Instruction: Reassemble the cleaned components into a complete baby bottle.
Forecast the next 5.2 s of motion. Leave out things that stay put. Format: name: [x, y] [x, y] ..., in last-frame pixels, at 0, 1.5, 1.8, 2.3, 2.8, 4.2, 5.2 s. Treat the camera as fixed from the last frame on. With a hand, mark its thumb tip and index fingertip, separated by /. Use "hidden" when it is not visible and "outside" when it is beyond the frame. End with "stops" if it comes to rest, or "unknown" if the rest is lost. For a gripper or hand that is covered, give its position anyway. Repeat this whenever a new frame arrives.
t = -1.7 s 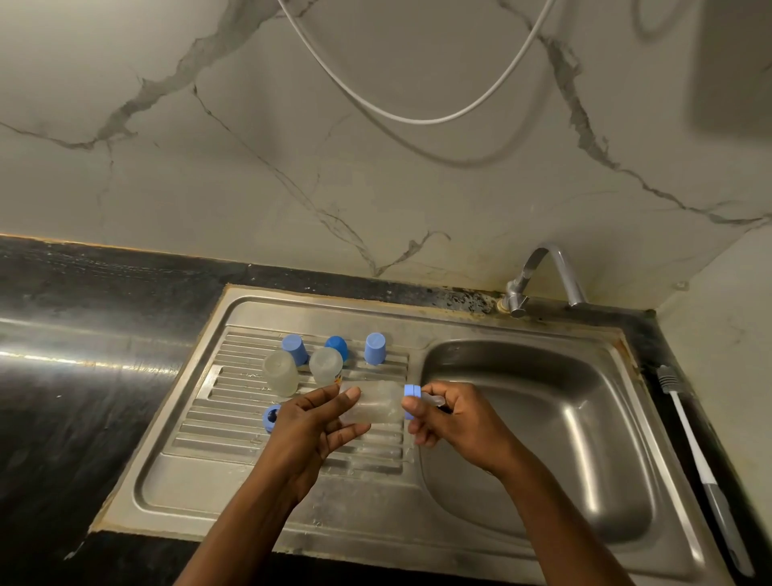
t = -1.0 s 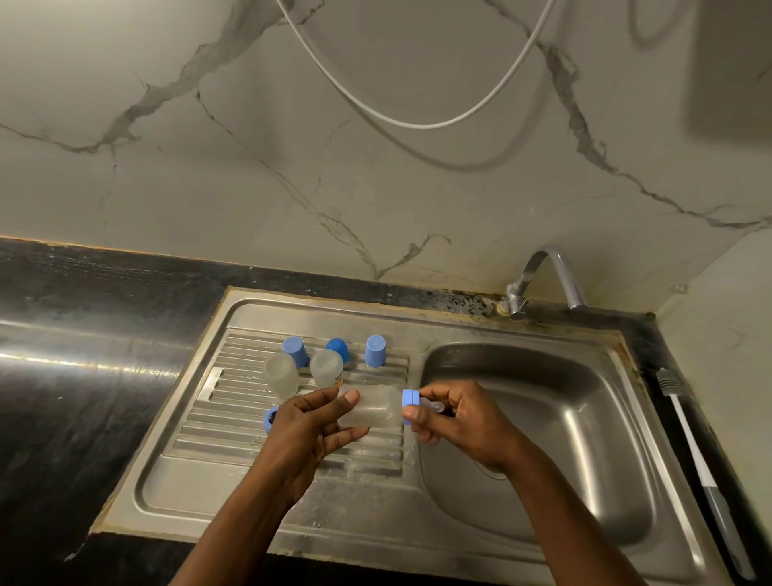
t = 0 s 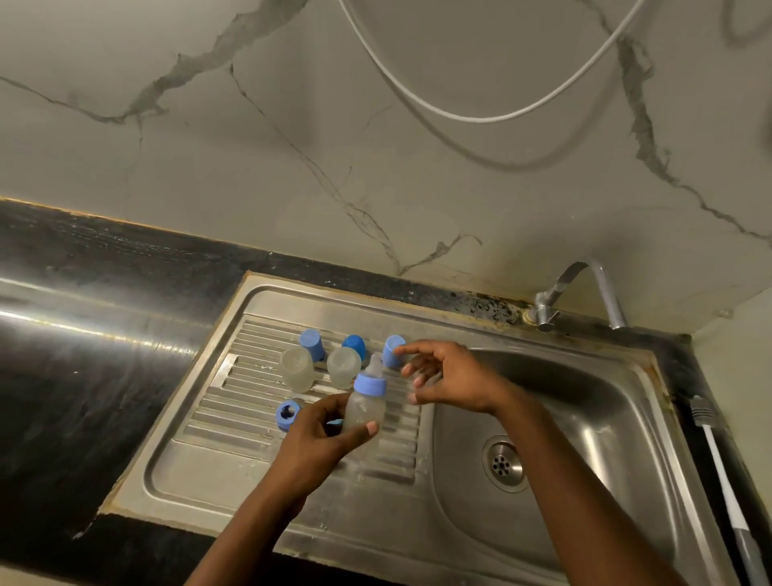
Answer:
plain clear baby bottle: [364, 416] [365, 412] [368, 410] [371, 405] [389, 365] [414, 329] [414, 329]
light blue collar with teat: [370, 384] [394, 387] [396, 384] [395, 378] [414, 335] hidden hidden
light blue bottle cap: [393, 352] [414, 366] [417, 363] [410, 354] [428, 315] [424, 300] [424, 300]
left hand: [376, 422]/[370, 405] [383, 426]/[379, 384] [387, 423]/[380, 384] [392, 414]/[382, 381] [391, 397]/[366, 356] [302, 402]/[305, 395] [289, 437]/[291, 430]
right hand: [410, 399]/[397, 349] [430, 365]/[413, 337] [431, 366]/[418, 339] [419, 365]/[414, 333] [407, 356]/[406, 341] [408, 356]/[413, 347] [329, 430]/[330, 411]

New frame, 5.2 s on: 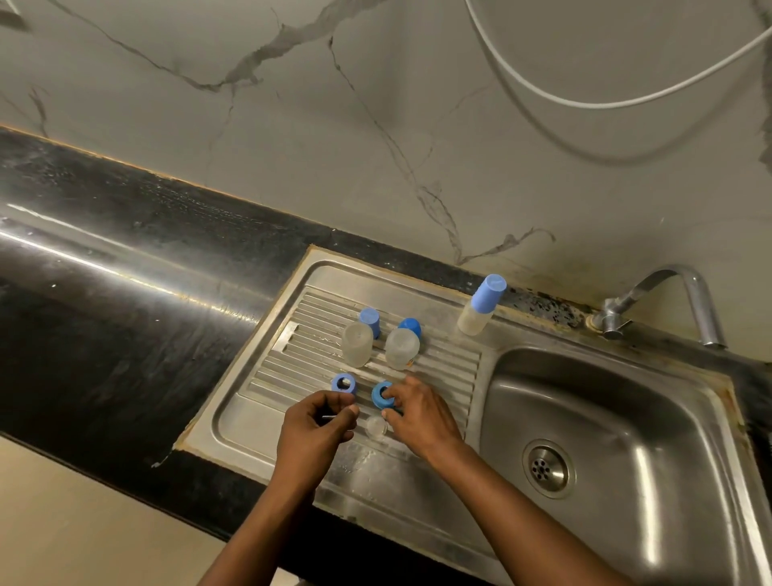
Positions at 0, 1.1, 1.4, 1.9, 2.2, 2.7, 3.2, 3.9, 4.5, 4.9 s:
bright blue collar ring: [385, 395] [351, 415] [357, 410] [391, 403] [403, 408] [410, 408] [421, 407] [416, 408] [413, 407] [417, 394]
clear silicone teat: [375, 426] [378, 425] [396, 408] [406, 413] [408, 409] [408, 413] [415, 406] [409, 407] [406, 406] [409, 394]
left hand: [351, 406]/[354, 400] [339, 403]/[346, 397] [346, 402]/[350, 393] [380, 402]/[382, 385] [393, 407]/[395, 387] [399, 407]/[403, 390] [406, 404]/[411, 387] [404, 406]/[409, 389] [399, 398]/[406, 384] [405, 395]/[404, 379]
right hand: [383, 407]/[383, 388] [374, 432]/[375, 410] [391, 407]/[398, 407] [407, 417]/[408, 402] [413, 404]/[405, 395] [413, 400]/[405, 390] [411, 396]/[419, 378] [408, 400]/[407, 391] [411, 393]/[404, 390] [417, 382]/[413, 380]

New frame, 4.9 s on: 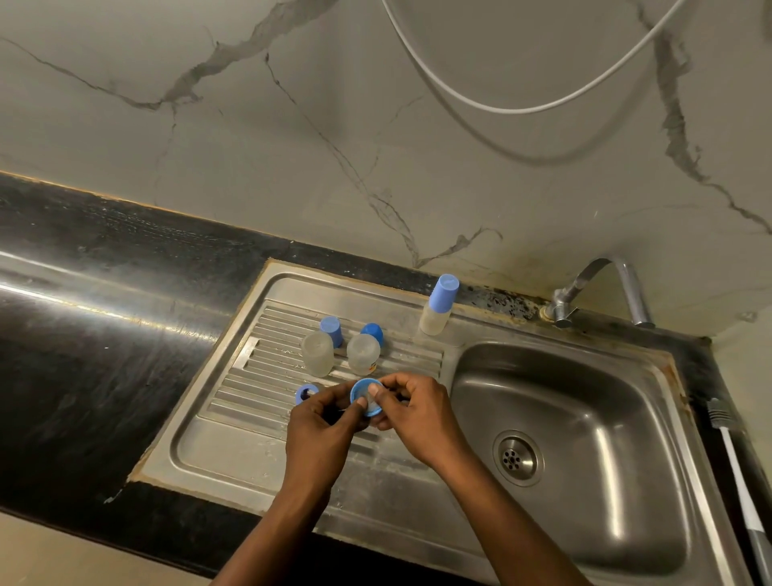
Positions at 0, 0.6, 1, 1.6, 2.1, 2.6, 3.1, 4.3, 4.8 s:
bright blue collar ring: [368, 396] [366, 407] [366, 403] [372, 405] [367, 404] [366, 402] [364, 403] [348, 400] [325, 393]
clear silicone teat: [368, 398] [366, 407] [366, 404] [372, 406] [367, 405] [366, 403] [364, 403] [348, 400] [325, 394]
left hand: [363, 399]/[362, 383] [361, 406]/[363, 394] [358, 397]/[363, 389] [364, 395]/[371, 387] [357, 400]/[363, 386] [356, 395]/[362, 386] [357, 393]/[362, 382] [361, 419]/[349, 383] [339, 413]/[327, 377]
right hand: [375, 386]/[372, 384] [367, 398]/[365, 391] [365, 400]/[363, 389] [367, 396]/[369, 392] [365, 402]/[366, 392] [370, 397]/[364, 390] [370, 391]/[362, 390] [360, 389]/[347, 387] [348, 367]/[353, 321]

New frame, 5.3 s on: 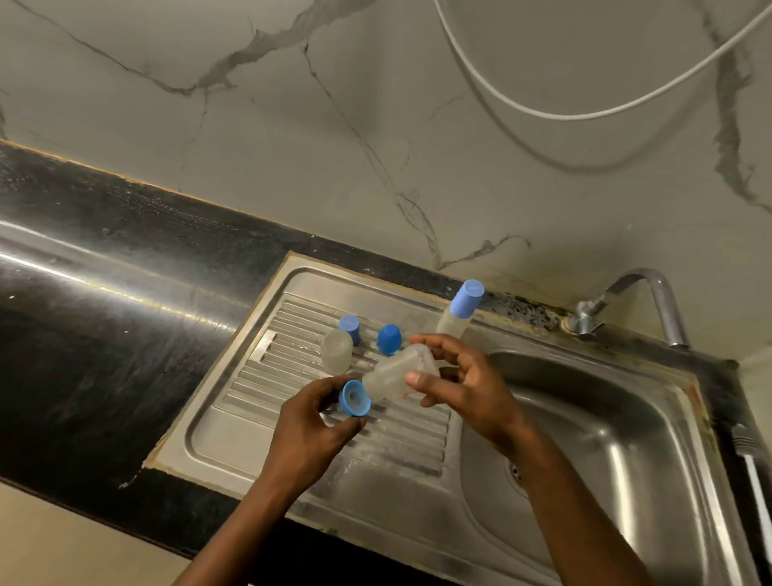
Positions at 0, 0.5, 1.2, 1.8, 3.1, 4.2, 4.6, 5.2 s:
bright blue collar ring: [355, 399] [374, 403] [393, 421] [390, 406] [397, 406] [402, 405] [400, 394] [396, 390]
clear silicone teat: [353, 400] [361, 411] [373, 421] [370, 404] [376, 404] [381, 401] [381, 387] [380, 381]
baby bottle with cartoon print: [402, 373] [418, 392] [433, 423] [430, 410] [436, 417] [437, 421] [432, 418] [425, 416]
left hand: [365, 418]/[359, 380] [384, 430]/[382, 384] [402, 444]/[402, 399] [396, 426]/[397, 385] [403, 426]/[404, 387] [405, 427]/[407, 388] [405, 418]/[400, 374] [400, 411]/[401, 375]
right hand: [409, 376]/[411, 340] [422, 401]/[426, 358] [449, 393]/[435, 420] [434, 409]/[426, 387] [438, 408]/[419, 404] [449, 386]/[418, 445] [448, 382]/[402, 449] [441, 388]/[398, 414]

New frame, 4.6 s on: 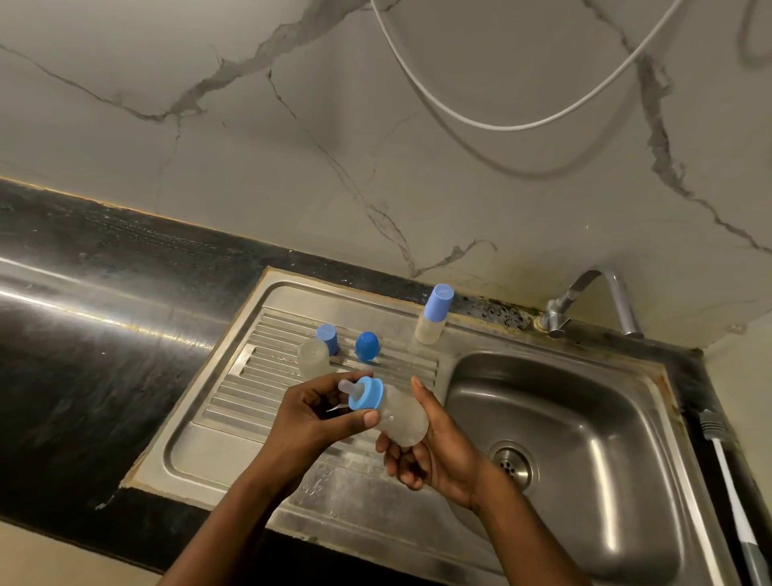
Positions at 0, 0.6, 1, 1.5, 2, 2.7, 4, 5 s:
bright blue collar ring: [368, 394] [364, 390] [353, 393] [313, 388] [310, 382] [348, 384] [390, 399] hidden
clear silicone teat: [350, 388] [349, 383] [339, 385] [313, 373] [311, 368] [358, 368] hidden hidden
baby bottle with cartoon print: [402, 416] [396, 415] [384, 417] [312, 424] [307, 420] [331, 415] [373, 418] [375, 324]
dark blue domed cap: [367, 346] [367, 346] [367, 346] [367, 346] [362, 344] [384, 351] [400, 388] [391, 307]
left hand: [373, 417]/[369, 376] [368, 410]/[370, 376] [364, 410]/[361, 382] [321, 394]/[323, 381] [314, 386]/[318, 378] [352, 410]/[343, 377] [395, 423]/[383, 388] [339, 385]/[333, 368]
right hand: [416, 380]/[375, 448] [409, 387]/[372, 416] [402, 386]/[355, 416] [371, 359]/[377, 341] [360, 351]/[361, 320] [391, 350]/[381, 330] [403, 387]/[398, 363] [375, 323]/[390, 303]

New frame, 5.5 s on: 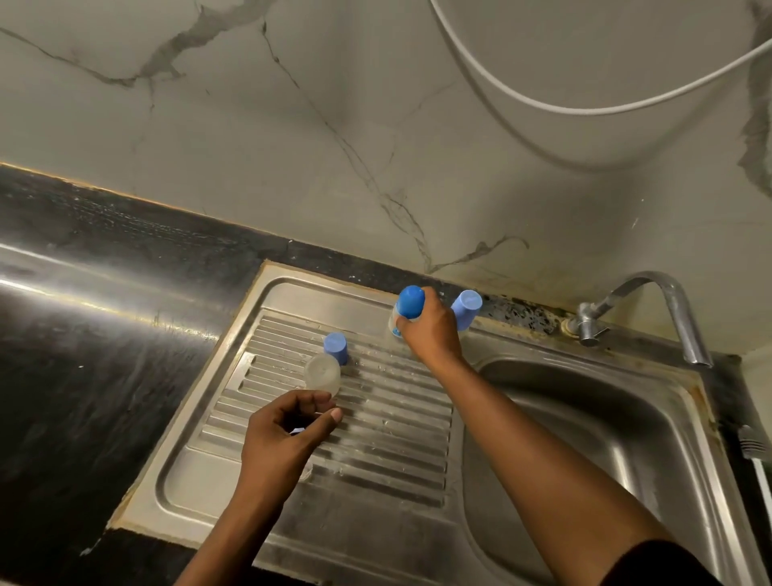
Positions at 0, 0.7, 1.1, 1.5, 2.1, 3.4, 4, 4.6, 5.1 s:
periwinkle collar ring: [308, 430] [308, 430] [308, 430] [308, 430] [307, 427] [361, 453] [361, 463] stops
clear silicone teat: hidden [298, 475] [298, 475] [294, 474] [359, 462] [366, 456] [361, 465] stops
left hand: [337, 417]/[329, 400] [281, 426]/[281, 416] [260, 453]/[261, 446] [267, 447]/[264, 438] [322, 438]/[312, 429] [341, 448]/[362, 438] [346, 457]/[368, 445] [348, 453]/[365, 438] [346, 465]/[359, 446]
right hand: [400, 315]/[415, 299] [382, 362]/[412, 320] [303, 474]/[306, 438] [287, 474]/[293, 458] [353, 451]/[360, 442] [365, 446]/[373, 425] [357, 451]/[368, 449] [355, 458]/[362, 444] [354, 460]/[362, 450]

